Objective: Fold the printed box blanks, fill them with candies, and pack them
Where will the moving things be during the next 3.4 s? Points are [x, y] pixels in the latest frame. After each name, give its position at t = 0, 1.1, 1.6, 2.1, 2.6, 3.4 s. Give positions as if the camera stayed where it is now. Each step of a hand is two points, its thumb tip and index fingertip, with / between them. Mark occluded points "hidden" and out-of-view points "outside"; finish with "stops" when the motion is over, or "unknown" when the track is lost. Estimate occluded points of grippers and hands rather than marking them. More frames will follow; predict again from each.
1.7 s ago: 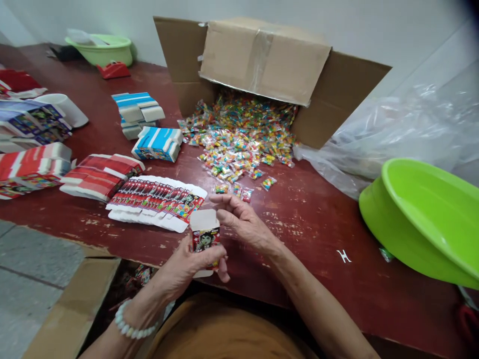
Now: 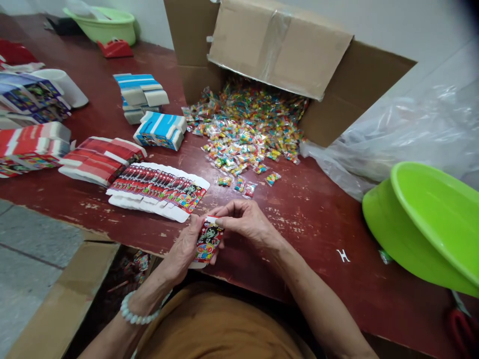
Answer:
red printed candy box: [208, 240] [199, 224] [219, 243] [215, 240] [212, 240] [214, 245]
small clear candy packet: [249, 189] [239, 207] [228, 214] hidden hidden hidden
left hand: [201, 213]/[223, 213] [200, 211]/[190, 203] [229, 252]/[228, 231] [217, 213]/[224, 221] [215, 214]/[218, 216] [213, 213]/[228, 215]
right hand: [211, 221]/[218, 222] [234, 204]/[241, 202] [229, 209]/[233, 208] [231, 211]/[230, 202] [224, 222]/[224, 210] [219, 231]/[224, 232]

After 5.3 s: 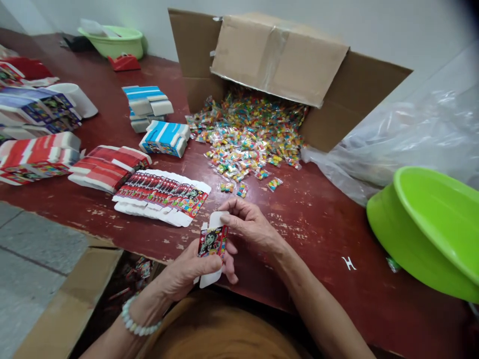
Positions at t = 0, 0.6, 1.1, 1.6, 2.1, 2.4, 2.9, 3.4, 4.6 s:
red printed candy box: [212, 244] [213, 244] [215, 262] [215, 240] [221, 245] [218, 252] [216, 252] [217, 248] [204, 231]
right hand: [220, 217]/[220, 214] [222, 242]/[217, 234] [231, 259]/[224, 243] [223, 226]/[225, 231] [224, 225]/[226, 221] [223, 226]/[229, 227] [226, 228]/[225, 229] [221, 227]/[224, 226] [270, 184]/[275, 183]

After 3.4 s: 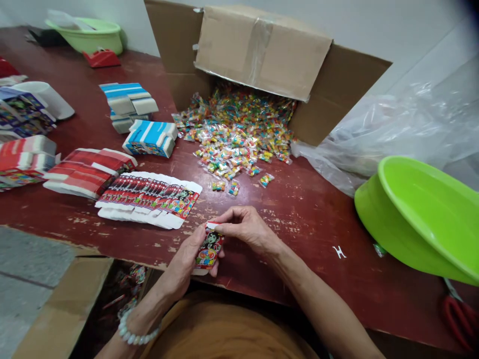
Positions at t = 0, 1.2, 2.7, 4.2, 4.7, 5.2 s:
red printed candy box: [210, 248] [195, 232] [209, 250] [195, 252] hidden hidden
red printed candy box: [184, 203] [184, 203] [184, 203] [184, 203] [184, 203] [178, 225]
left hand: [208, 226]/[222, 230] [204, 228]/[197, 216] [214, 223]/[222, 227] [201, 217]/[217, 229] unknown
right hand: [212, 228]/[215, 226] [261, 181]/[266, 179] [216, 229]/[215, 228] [210, 239]/[206, 246] [186, 203]/[194, 187] [190, 203]/[202, 201]

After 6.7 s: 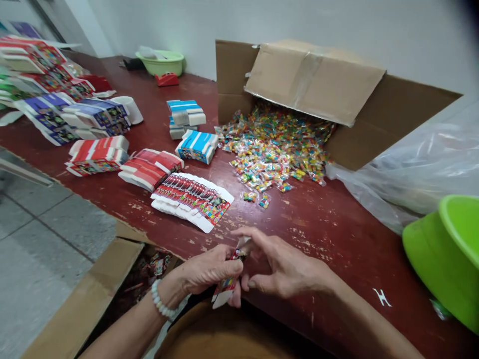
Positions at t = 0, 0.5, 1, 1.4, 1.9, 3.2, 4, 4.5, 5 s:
red printed candy box: [231, 272] [236, 258] [240, 238] [244, 243] [243, 257] [238, 253] [232, 239] [242, 253] [242, 254]
small clear candy packet: [263, 200] [263, 200] [263, 200] [263, 200] [263, 200] [263, 200] [255, 224] [247, 234] hidden
left hand: [248, 273]/[250, 288] [252, 256]/[250, 257] [256, 246]/[251, 237] [246, 244]/[233, 219] [246, 239]/[241, 234] [242, 227]/[245, 225] [240, 245]/[227, 229] [252, 241]/[254, 234] [249, 233]/[253, 234]
right hand: [251, 282]/[229, 240] [245, 241]/[243, 232] [250, 233]/[249, 219] [251, 233]/[251, 223] [250, 234]/[251, 227] [249, 235]/[242, 227] [258, 223]/[263, 215] [258, 224]/[251, 222] [249, 235]/[246, 234]

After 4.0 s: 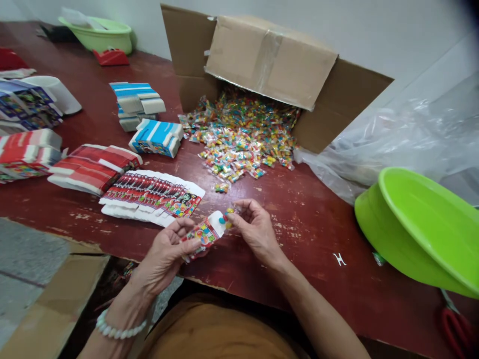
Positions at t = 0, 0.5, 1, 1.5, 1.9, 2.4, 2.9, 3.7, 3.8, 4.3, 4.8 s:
red printed candy box: [201, 237] [211, 250] [210, 250] [206, 252] [204, 253] [157, 267] hidden hidden hidden hidden hidden
red printed candy box: [186, 205] [186, 205] [186, 205] [186, 205] [186, 205] [186, 205] [182, 210] [202, 255] [201, 254] [206, 259] [206, 255]
small clear candy packet: [226, 217] [216, 229] hidden hidden hidden hidden hidden hidden hidden hidden hidden
left hand: [208, 242]/[196, 227] [220, 235]/[225, 228] [217, 228]/[224, 228] [202, 216]/[227, 225] [203, 220]/[219, 244] [157, 245]/[169, 233] unknown
right hand: [227, 216]/[234, 206] [226, 218]/[220, 216] [217, 230]/[215, 230] [213, 231]/[208, 233] [211, 232]/[207, 233] [199, 214]/[199, 208] [193, 200]/[204, 194] [211, 223]/[210, 219] [214, 222]/[212, 213] [220, 245]/[216, 242] [218, 248]/[221, 228]

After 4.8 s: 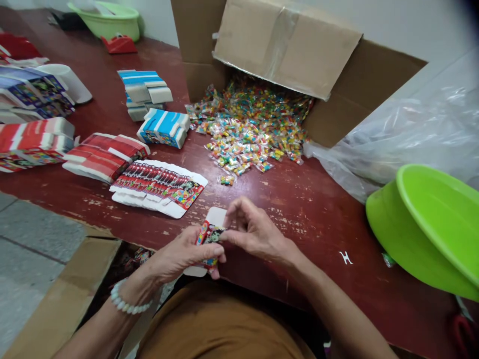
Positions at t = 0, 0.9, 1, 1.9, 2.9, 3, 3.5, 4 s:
red printed candy box: [209, 245] [219, 246] [220, 247] [217, 240] [205, 259] [199, 267] [196, 228] [224, 257]
small clear candy packet: [227, 179] [227, 179] [227, 179] [227, 179] [227, 179] [224, 179] [224, 222] [233, 235]
left hand: [229, 254]/[225, 255] [219, 227]/[215, 223] [222, 226]/[217, 225] [216, 214]/[231, 238] [211, 243]/[211, 229] [205, 252]/[204, 240] [195, 220]/[183, 215] [237, 264]/[240, 251]
right hand: [221, 239]/[225, 220] [226, 222]/[228, 224] [226, 223]/[230, 223] [222, 217]/[225, 220] [228, 183]/[226, 181] [226, 183]/[227, 179] [225, 223]/[226, 219] [234, 237]/[223, 227]

